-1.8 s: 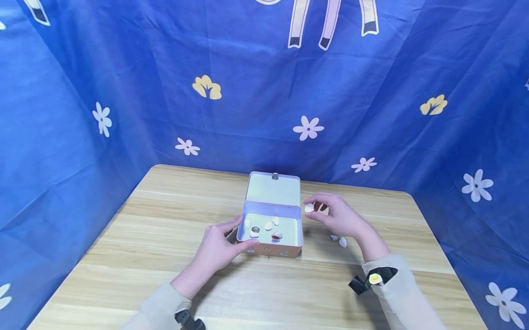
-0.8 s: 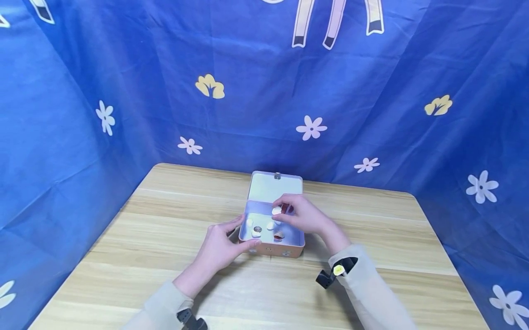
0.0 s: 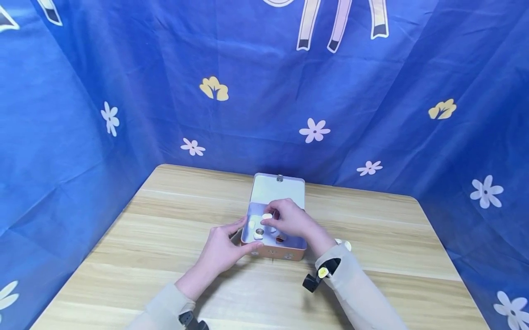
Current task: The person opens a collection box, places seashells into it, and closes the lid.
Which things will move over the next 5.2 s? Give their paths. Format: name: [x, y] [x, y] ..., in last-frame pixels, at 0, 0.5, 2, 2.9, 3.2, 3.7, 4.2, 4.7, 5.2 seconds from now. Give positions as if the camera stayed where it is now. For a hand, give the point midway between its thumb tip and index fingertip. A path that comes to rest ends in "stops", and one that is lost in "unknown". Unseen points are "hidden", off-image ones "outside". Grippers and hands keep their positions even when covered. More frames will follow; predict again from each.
white ridged seashell: [347, 246] [347, 246] [347, 246] [349, 241] [351, 236] [351, 227] [343, 219] [332, 212] [316, 209]
right hand: [248, 220] [255, 215] [331, 240] [332, 243] [333, 239] [333, 229] [324, 219] [314, 213] [297, 210]

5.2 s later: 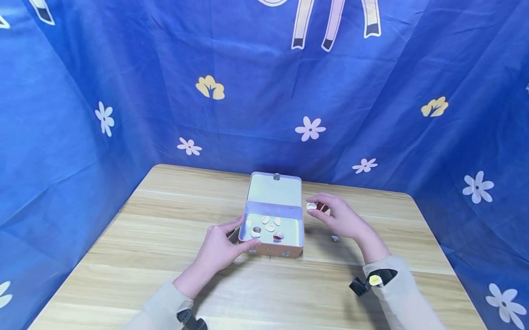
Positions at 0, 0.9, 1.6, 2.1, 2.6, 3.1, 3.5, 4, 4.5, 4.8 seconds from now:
white ridged seashell: [312, 206] [286, 214] [279, 228] stops
small white seashell: [335, 238] [335, 238] [335, 238] [335, 238] [335, 238] [335, 238] [335, 237] [337, 235] [331, 222] [323, 212]
right hand: [293, 208] [268, 217] [271, 217] [293, 214] [315, 224] [320, 234] [319, 238] [321, 236] [316, 224] [307, 213]

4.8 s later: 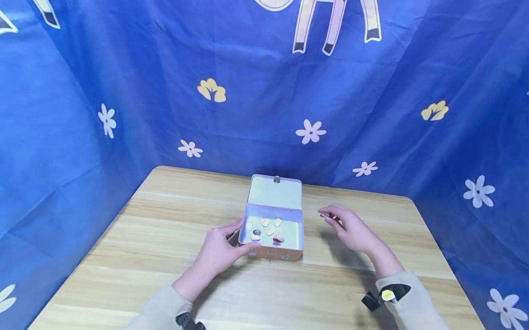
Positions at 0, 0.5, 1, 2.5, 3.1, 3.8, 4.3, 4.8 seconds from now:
small white seashell: [323, 215] [306, 213] [293, 217] hidden hidden hidden hidden hidden
left hand: [237, 232] [237, 232] [237, 232] [230, 208] [233, 192] [237, 188] stops
right hand: [307, 216] [288, 216] [275, 219] [283, 211] [291, 198] [288, 203] stops

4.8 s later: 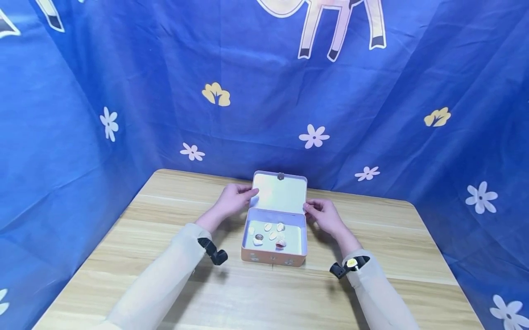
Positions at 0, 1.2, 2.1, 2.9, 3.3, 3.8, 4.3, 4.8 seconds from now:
left hand: [243, 190] [241, 190] [246, 194] [244, 201] [243, 204] [242, 207] [242, 209] [241, 215]
right hand: [290, 205] [292, 206] [294, 209] [295, 216] [289, 227] [266, 229] [265, 229] [263, 236]

